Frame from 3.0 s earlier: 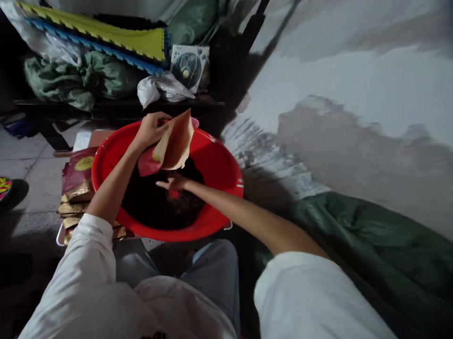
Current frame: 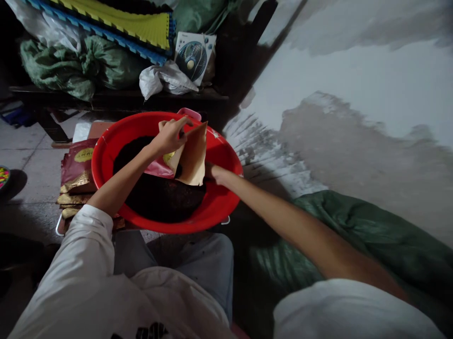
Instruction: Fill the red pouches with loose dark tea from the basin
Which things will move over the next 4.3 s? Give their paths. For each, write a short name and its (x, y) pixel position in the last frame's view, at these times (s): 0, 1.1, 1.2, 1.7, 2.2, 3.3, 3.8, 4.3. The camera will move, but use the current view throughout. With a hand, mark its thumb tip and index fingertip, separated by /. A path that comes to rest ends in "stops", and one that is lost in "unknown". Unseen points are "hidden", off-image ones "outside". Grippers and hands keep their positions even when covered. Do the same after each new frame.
red tea pouch with gold label: (178, 156) (176, 156) (176, 156) (172, 144) (169, 130) (187, 156) (189, 155) (191, 155)
left hand: (180, 137)/(192, 127) (183, 132)/(184, 120) (180, 134)/(184, 121) (171, 119)/(172, 108) (173, 93)/(159, 91) (174, 131)/(168, 128) (166, 127)/(163, 128) (165, 126)/(163, 124)
right hand: (187, 163)/(188, 163) (203, 114)/(199, 120) (204, 116)/(199, 123) (197, 167)/(195, 177) (189, 190)/(176, 174) (194, 127)/(198, 129) (216, 130)/(216, 129) (225, 133)/(225, 130)

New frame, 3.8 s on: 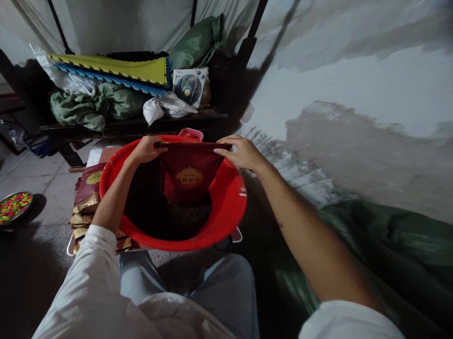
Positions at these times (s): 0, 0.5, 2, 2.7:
left hand: (166, 150)/(164, 150) (165, 149)/(163, 148) (178, 156)/(179, 155) (178, 156)/(180, 154)
right hand: (211, 150)/(213, 148) (220, 152)/(221, 149) (194, 153)/(191, 154) (193, 154)/(187, 154)

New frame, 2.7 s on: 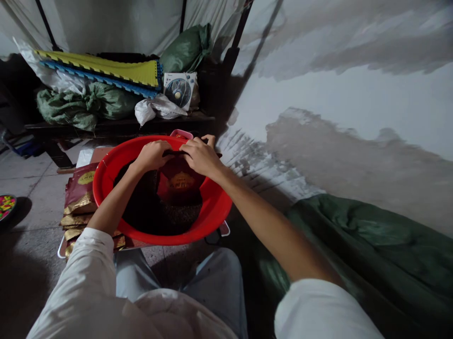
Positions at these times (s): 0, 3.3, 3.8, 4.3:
red tea pouch with gold label: (180, 178) hidden (82, 322) (89, 318)
right hand: (185, 154)/(179, 154) (225, 278)/(216, 258) (229, 274)/(235, 263) (268, 260)/(252, 246)

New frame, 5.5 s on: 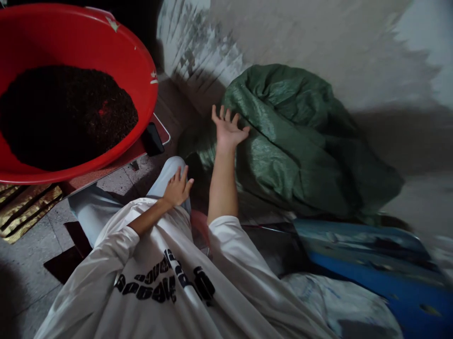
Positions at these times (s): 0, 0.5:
left hand: (194, 181)/(191, 169) (201, 217)/(213, 194)
right hand: (235, 124)/(242, 110) (364, 95)/(312, 17)

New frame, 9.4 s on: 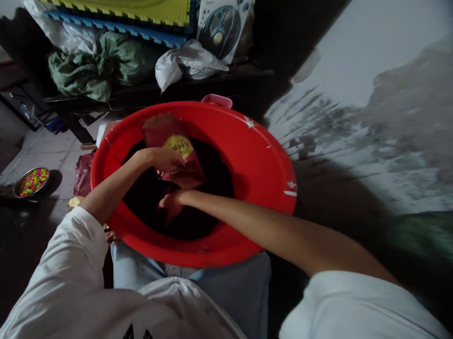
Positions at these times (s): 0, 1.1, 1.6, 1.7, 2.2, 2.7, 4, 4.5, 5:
red tea pouch with gold label: hidden (198, 139) (195, 148) (194, 150) (194, 160) (196, 158) (173, 93) (187, 145) (198, 159)
right hand: (171, 230)/(156, 213) (188, 155)/(187, 146) (186, 221)/(177, 209) (181, 234)/(170, 207) (177, 247)/(167, 216) (179, 230)/(164, 217) (258, 191)/(223, 187) (162, 242)/(169, 216) (172, 245)/(167, 232)

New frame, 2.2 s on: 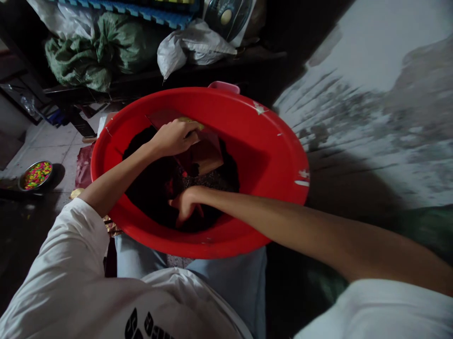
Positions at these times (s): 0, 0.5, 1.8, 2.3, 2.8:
red tea pouch with gold label: (197, 148) (199, 146) (174, 72) (190, 132) (201, 147)
left hand: (192, 135)/(200, 135) (189, 134)/(198, 135) (134, 61)/(132, 81) (176, 107)/(176, 116) (193, 128)/(199, 129)
right hand: (178, 237)/(169, 207) (180, 220)/(165, 207) (269, 175)/(228, 174) (163, 232)/(170, 207) (173, 235)/(168, 222)

